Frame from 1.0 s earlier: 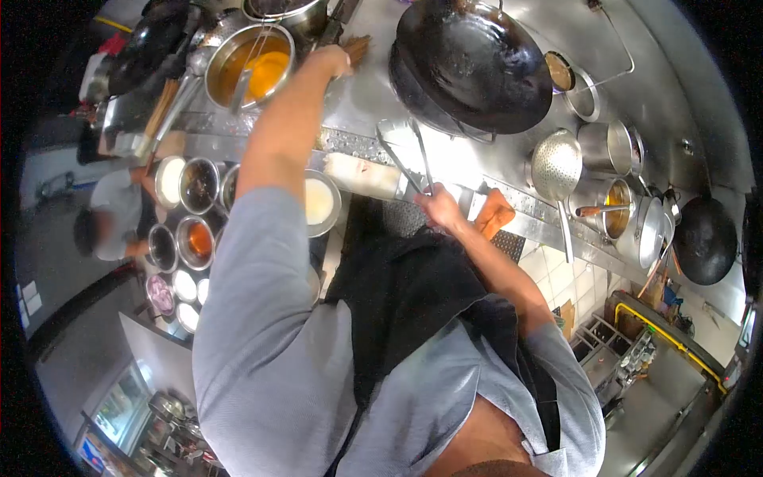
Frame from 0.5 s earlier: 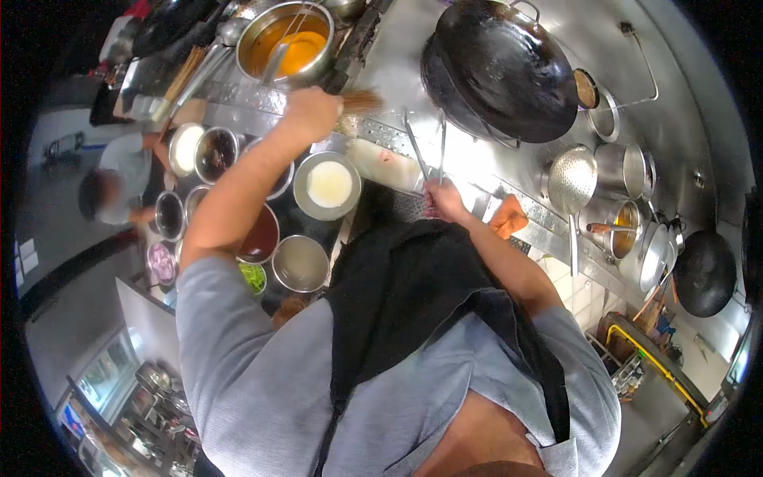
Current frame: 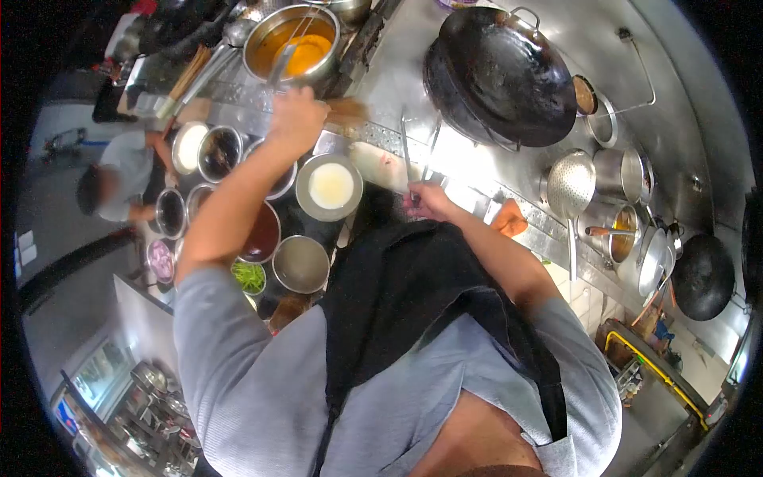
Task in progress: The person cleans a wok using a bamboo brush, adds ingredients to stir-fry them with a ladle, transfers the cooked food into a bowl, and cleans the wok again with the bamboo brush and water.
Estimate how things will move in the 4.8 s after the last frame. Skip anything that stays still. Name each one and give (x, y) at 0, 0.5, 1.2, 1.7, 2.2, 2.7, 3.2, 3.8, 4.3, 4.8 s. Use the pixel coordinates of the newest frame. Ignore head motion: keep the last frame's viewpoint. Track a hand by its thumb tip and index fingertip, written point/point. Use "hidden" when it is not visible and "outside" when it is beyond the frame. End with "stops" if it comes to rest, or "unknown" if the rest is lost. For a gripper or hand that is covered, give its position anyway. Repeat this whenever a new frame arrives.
bamboo wok brush: (334, 111) (378, 105) (421, 132) (417, 152) (434, 157) (433, 169) (420, 133) (416, 9) (389, 55) (374, 106)
metal tongs: (420, 157) (404, 152) stops
long steel ladle with wooden grip: (621, 233) (621, 233) (641, 203) (618, 153) (645, 147) (624, 153) (644, 133) (648, 150) (656, 214) (653, 245)
left hand: (314, 118)/(322, 111) (373, 144)/(356, 128) (425, 169)/(399, 155) (426, 198)/(397, 184) (439, 196)/(412, 182) (443, 210)/(414, 197) (421, 168)/(400, 157) (413, 25)/(401, 13) (380, 67)/(375, 55) (360, 120)/(358, 97)
right hand: (409, 184)/(408, 188) (500, 206)/(497, 198) (607, 205)/(605, 204) (608, 154)/(608, 156) (634, 148)/(633, 150) (614, 154)/(615, 157) (641, 138)/(642, 141) (645, 172)/(644, 174) (641, 231)/(641, 232) (641, 255)/(638, 257)

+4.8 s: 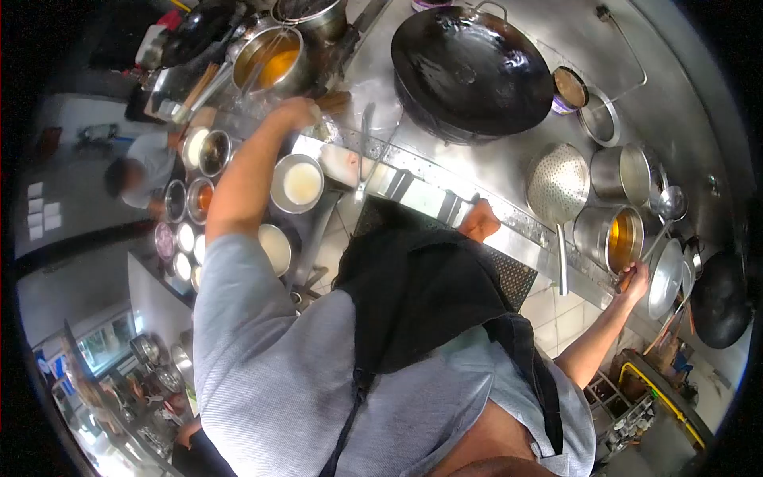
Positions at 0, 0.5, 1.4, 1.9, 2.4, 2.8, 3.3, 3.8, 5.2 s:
bamboo wok brush: (325, 107) (324, 131) (297, 127) (268, 127) (247, 158) (247, 159) (250, 159) (328, 117) (358, 124)
long steel ladle with wooden grip: (652, 246) (655, 269) (615, 237) (412, 154) (350, 161) (348, 173) (361, 172) (472, 223) (615, 221)
left hand: (310, 120)/(313, 101) (295, 138)/(305, 130) (274, 134)/(280, 132) (233, 151)/(245, 141) (224, 202)/(227, 180) (225, 205)/(224, 182) (238, 213)/(226, 190) (333, 154)/(320, 142) (474, 141)/(473, 137)
right hand: (639, 261)/(637, 263) (638, 284)/(638, 285) (554, 276)/(566, 261) (417, 225)/(421, 208) (377, 210)/(383, 199) (380, 220)/(384, 209) (390, 211)/(383, 202) (458, 308)/(458, 286) (580, 257)/(582, 254)

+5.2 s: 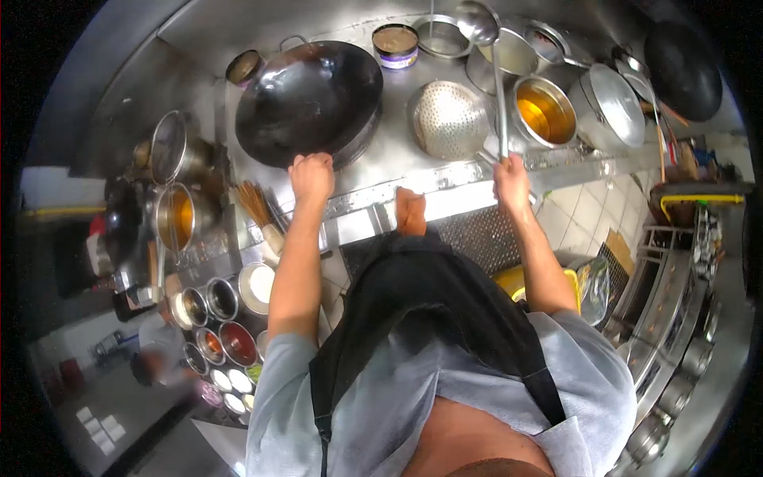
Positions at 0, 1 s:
long steel ladle with wooden grip: (501, 105) (455, 25)
left hand: (329, 162)/(328, 158) (379, 347)/(377, 349)
right hand: (498, 164)/(501, 159) (465, 39)/(465, 40)

